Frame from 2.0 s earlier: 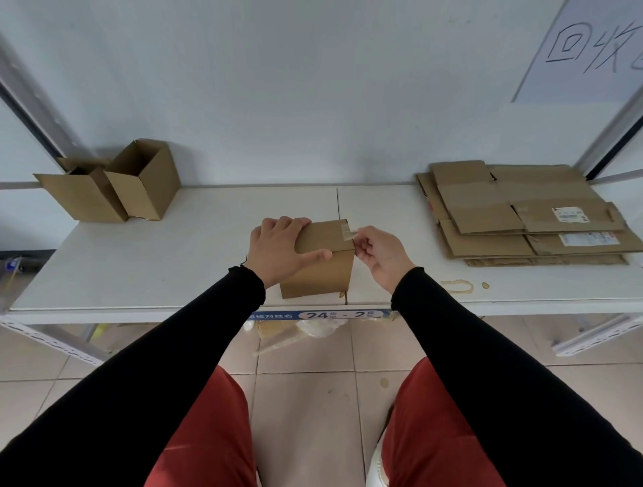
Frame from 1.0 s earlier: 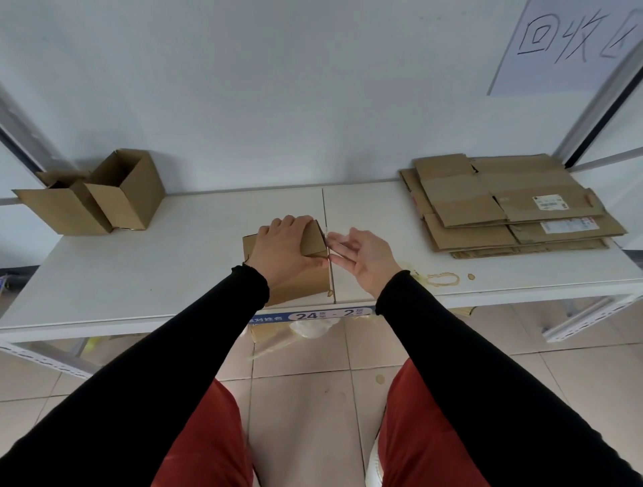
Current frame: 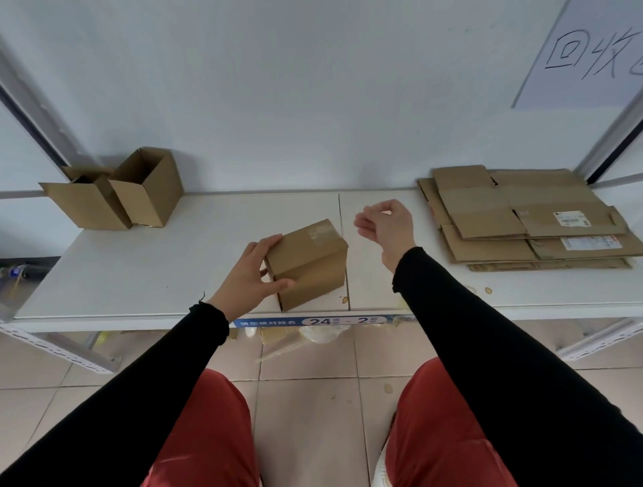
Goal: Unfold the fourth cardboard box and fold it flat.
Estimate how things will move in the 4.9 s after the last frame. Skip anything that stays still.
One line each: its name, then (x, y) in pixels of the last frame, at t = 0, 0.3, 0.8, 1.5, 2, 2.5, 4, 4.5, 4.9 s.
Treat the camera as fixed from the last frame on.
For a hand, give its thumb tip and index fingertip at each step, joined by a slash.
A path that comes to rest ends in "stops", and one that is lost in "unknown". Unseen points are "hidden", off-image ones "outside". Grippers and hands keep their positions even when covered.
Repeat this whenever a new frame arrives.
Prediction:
strip of clear packing tape: (321, 232) (319, 234) (325, 227) (339, 232) (354, 244) (442, 241) hidden hidden hidden
left hand: (294, 280)/(284, 237) (292, 279)/(283, 237) (306, 270)/(296, 232) (308, 269)/(300, 232) (307, 270)/(301, 233) (309, 269)/(301, 232) (286, 246)/(281, 230) (286, 242)/(286, 240) (285, 226)/(285, 235)
right hand: (369, 211)/(374, 211) (306, 248)/(313, 235) (333, 226)/(325, 231) (336, 224)/(337, 234) (356, 243)/(352, 243) (444, 244)/(445, 241) (335, 238)/(337, 228) (343, 237)/(352, 253) (346, 267)/(336, 245)

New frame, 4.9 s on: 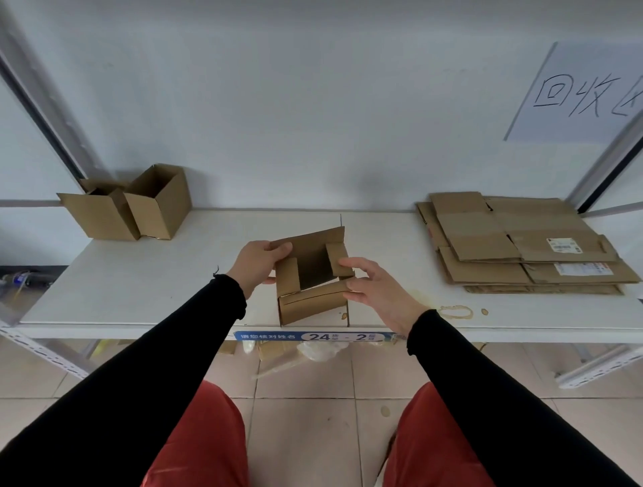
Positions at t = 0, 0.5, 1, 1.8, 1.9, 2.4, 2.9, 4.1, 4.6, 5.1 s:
small brown cardboard box: (312, 276) (315, 274) (319, 274) (310, 291) (309, 292) (311, 292) (346, 254) (497, 219) (500, 214) (513, 207)
left hand: (290, 241)/(289, 250) (301, 254)/(292, 246) (294, 259)/(310, 249) (304, 314)/(305, 293) (303, 316)/(305, 294) (298, 317)/(278, 285) (323, 271)/(315, 244) (486, 225)/(477, 213) (480, 226)/(476, 216) (378, 222)/(381, 199)
right hand: (347, 282)/(337, 260) (344, 277)/(326, 255) (359, 256)/(361, 254) (329, 308)/(331, 284) (325, 312)/(328, 289) (336, 308)/(347, 285) (387, 270)/(390, 243) (539, 228)/(545, 222) (531, 235)/(539, 222) (437, 220)/(431, 208)

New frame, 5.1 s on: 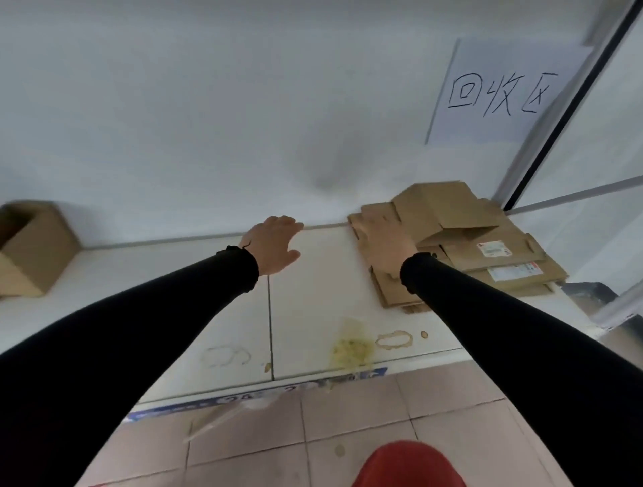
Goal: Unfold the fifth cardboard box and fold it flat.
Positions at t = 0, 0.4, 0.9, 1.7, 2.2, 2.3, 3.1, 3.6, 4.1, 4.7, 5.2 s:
small brown cardboard box: (32, 248) (32, 248) (32, 248) (146, 303) (236, 331) (233, 335) (237, 334) stops
left hand: (297, 250)/(300, 221) (105, 290)/(107, 254) outside (79, 287)/(60, 298) (173, 329)/(171, 346) (175, 341)/(175, 355) (231, 303)/(224, 299) stops
right hand: (362, 241)/(357, 226) (184, 264)/(180, 242) (26, 265)/(19, 241) (103, 262)/(107, 272) (242, 321)/(256, 291) (243, 321)/(259, 293) (251, 320)/(248, 303) (251, 311)/(257, 305) (258, 305)/(256, 299) (264, 301)/(266, 314) (251, 302)/(263, 297)

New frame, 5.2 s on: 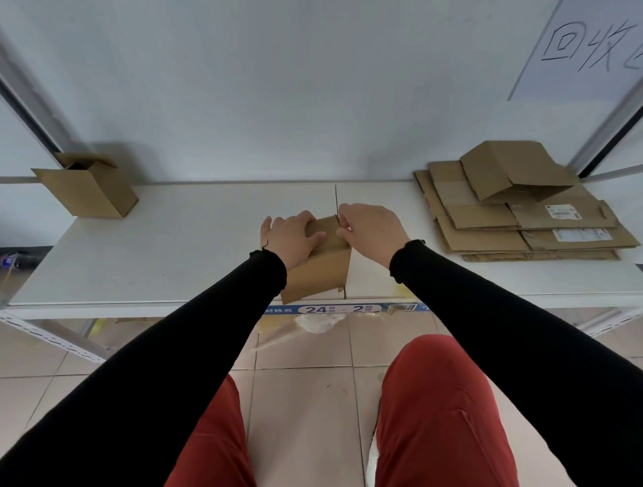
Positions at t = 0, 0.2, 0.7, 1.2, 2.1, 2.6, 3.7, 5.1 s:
small brown cardboard box: (315, 260) (315, 260) (317, 260) (316, 260) (295, 255) (294, 253) (303, 255) (306, 261)
strip of clear packing tape: hidden hidden hidden (350, 236) (295, 225) (302, 222) (323, 217) (333, 221)
left hand: (323, 229)/(313, 225) (321, 229)/(312, 225) (324, 228)/(313, 223) (323, 230)/(316, 216) (300, 263)/(280, 227) (288, 270)/(266, 243) (301, 256)/(289, 219) (314, 259)/(305, 223)
right hand: (340, 226)/(350, 224) (346, 220)/(350, 227) (339, 219)/(347, 230) (349, 224)/(350, 228) (306, 214)/(306, 220) (307, 219)/(317, 215) (328, 213)/(329, 213) (331, 212)/(337, 240)

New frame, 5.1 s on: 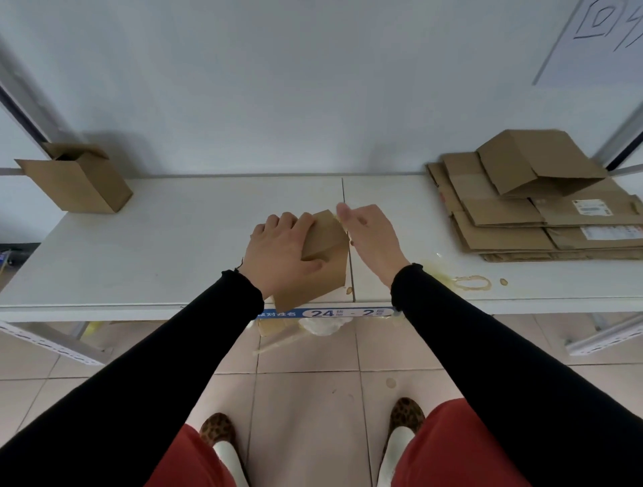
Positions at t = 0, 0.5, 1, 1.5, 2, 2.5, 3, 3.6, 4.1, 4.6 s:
small brown cardboard box: (311, 261) (315, 262) (316, 263) (317, 264) (315, 264) (314, 265) (302, 266) (296, 265) stops
strip of clear packing tape: (343, 216) (355, 237) (435, 269) (419, 282) hidden hidden hidden hidden hidden hidden
left hand: (321, 259)/(311, 219) (325, 264)/(313, 220) (325, 264)/(313, 222) (326, 263)/(313, 221) (325, 265)/(312, 221) (326, 262)/(314, 219) (296, 245)/(279, 221) (279, 224)/(282, 236) (273, 208)/(273, 235) (285, 243)/(262, 216)
right hand: (341, 206)/(347, 237) (358, 237)/(356, 236) (439, 265)/(439, 267) (420, 294)/(423, 284) (441, 258)/(431, 271) (450, 248)/(455, 236) (339, 228)/(348, 208) (327, 241)/(329, 224) (316, 231)/(346, 244) (307, 238)/(311, 242)

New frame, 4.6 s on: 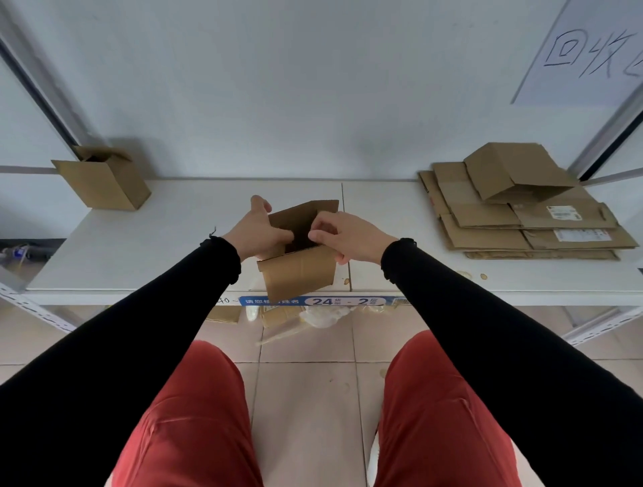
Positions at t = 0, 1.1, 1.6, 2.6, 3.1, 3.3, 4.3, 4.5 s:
small brown cardboard box: (299, 252) (299, 248) (297, 247) (417, 180) (535, 150) (541, 150) (518, 177) (522, 173)
left hand: (292, 236)/(272, 213) (305, 274)/(300, 254) (301, 279)/(300, 256) (366, 204)/(365, 175) (490, 165)/(485, 143) (506, 165)/(495, 149) (493, 194)/(487, 180) (483, 198)/(484, 186)
right hand: (311, 231)/(315, 235) (353, 264)/(349, 250) (314, 272)/(317, 249) (425, 206)/(442, 181) (556, 176)/(565, 160) (564, 170)/(564, 158) (527, 195)/(540, 199) (527, 197)/(537, 199)

